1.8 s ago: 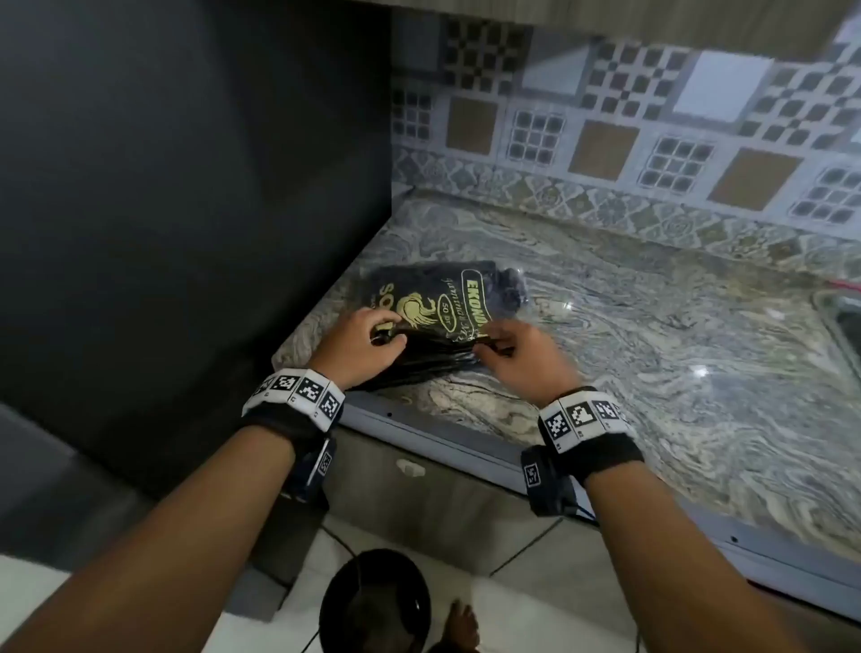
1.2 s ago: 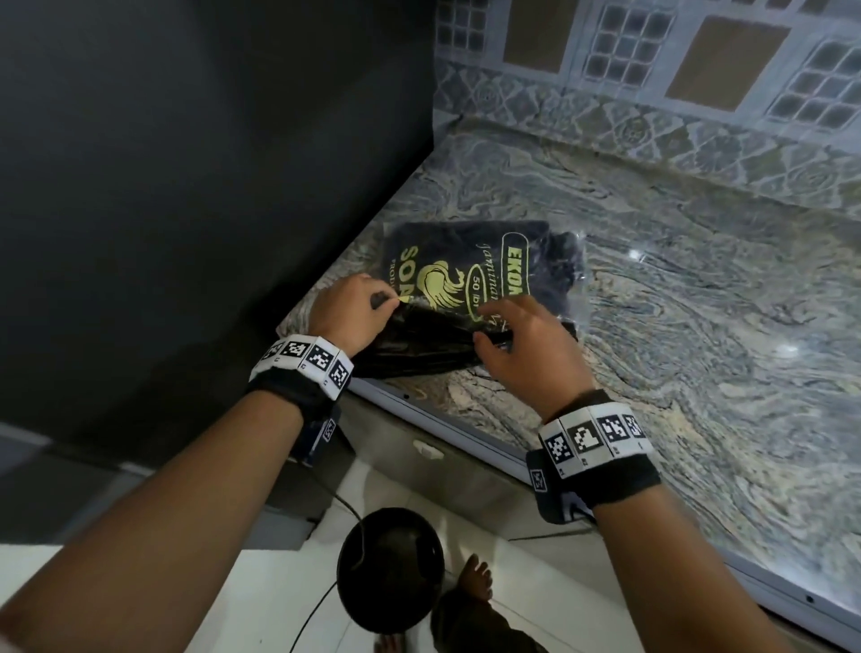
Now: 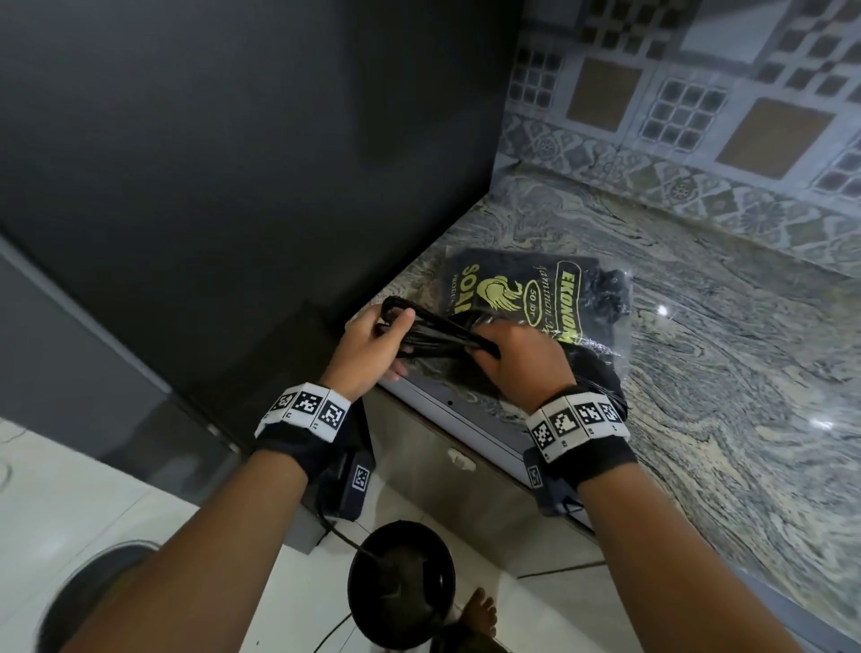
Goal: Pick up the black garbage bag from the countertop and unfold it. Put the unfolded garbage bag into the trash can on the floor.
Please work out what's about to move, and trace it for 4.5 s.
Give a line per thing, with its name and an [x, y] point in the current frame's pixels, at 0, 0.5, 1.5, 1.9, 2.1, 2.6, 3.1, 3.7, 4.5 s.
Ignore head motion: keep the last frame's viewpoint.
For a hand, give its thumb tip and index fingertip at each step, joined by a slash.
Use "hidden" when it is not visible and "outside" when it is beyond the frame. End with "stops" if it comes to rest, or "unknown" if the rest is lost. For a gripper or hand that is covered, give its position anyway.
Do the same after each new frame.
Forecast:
black garbage bag: [451, 339] [443, 345] [426, 532] [400, 575] [389, 581] [341, 612] [316, 640] [365, 619] [385, 575]
left hand: [413, 310]/[410, 318] [403, 320]/[409, 315] [307, 506]/[290, 491] [260, 594]/[256, 582] [222, 643]/[225, 634] outside outside outside [350, 627]/[352, 620]
right hand: [473, 346]/[466, 337] [471, 363]/[458, 345] [414, 471]/[425, 461] [414, 496]/[398, 449] [411, 492]/[391, 474] [381, 497]/[398, 505] [394, 511]/[404, 527] [405, 525]/[428, 536] [404, 518]/[412, 518]

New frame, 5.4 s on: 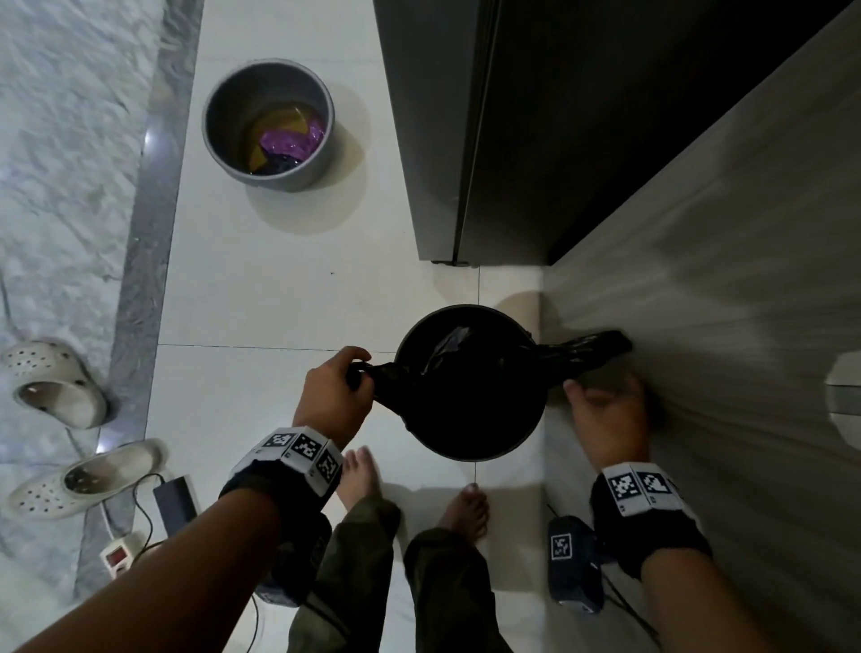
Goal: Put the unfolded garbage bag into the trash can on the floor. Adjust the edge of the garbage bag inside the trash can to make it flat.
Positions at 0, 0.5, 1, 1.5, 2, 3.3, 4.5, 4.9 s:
black garbage bag: [464, 374] [456, 374] [445, 372] [455, 366] [464, 361] [467, 335] [470, 366] [469, 369]
left hand: [365, 375]/[373, 361] [367, 373]/[364, 371] [333, 353]/[351, 345] [375, 336]/[348, 324] [370, 345]/[360, 318] [414, 296]/[370, 294] [390, 371]/[390, 333] [407, 396]/[406, 386]
right hand: [568, 381]/[614, 379] [519, 364]/[523, 337] [544, 381]/[542, 379] [531, 361]/[541, 375] [556, 350]/[539, 346] [550, 325]/[531, 323] [547, 395]/[541, 389] [549, 423]/[555, 402]

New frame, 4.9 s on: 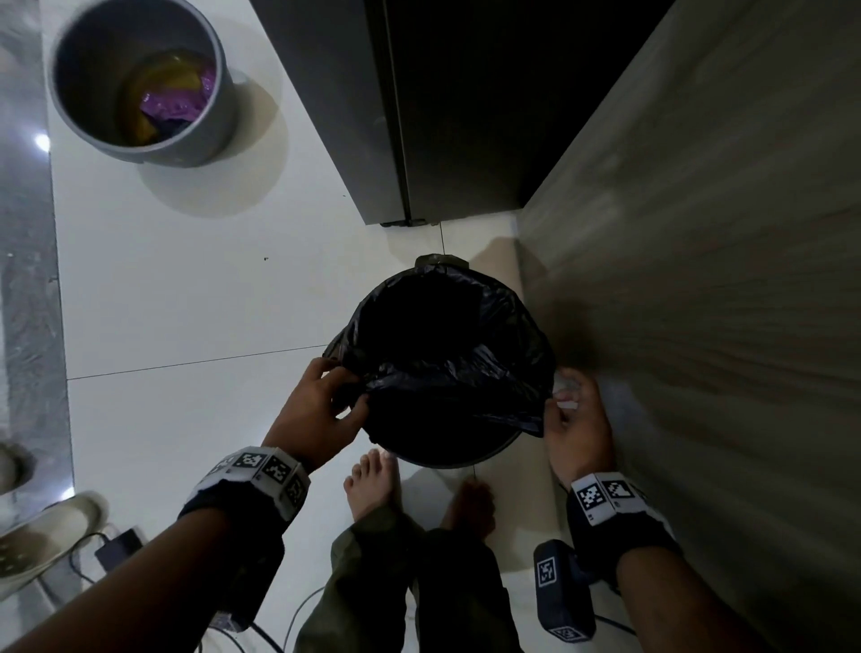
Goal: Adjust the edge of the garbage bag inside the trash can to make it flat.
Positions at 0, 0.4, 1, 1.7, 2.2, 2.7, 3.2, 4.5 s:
black garbage bag: [441, 350] [440, 352] [433, 355] [430, 373] [438, 361] [437, 366] [431, 361] [445, 365]
left hand: [365, 400]/[362, 387] [343, 409]/[360, 381] [358, 439]/[373, 403] [355, 473]/[374, 471] [372, 446]/[375, 444] [344, 400]/[348, 401] [454, 440]/[440, 433] [375, 350]/[366, 331]
right hand: [552, 401]/[556, 373] [510, 428]/[513, 397] [509, 459]/[509, 423] [499, 465]/[490, 451] [512, 445]/[515, 455] [546, 394]/[544, 376] [463, 340]/[472, 337] [527, 343]/[520, 339]

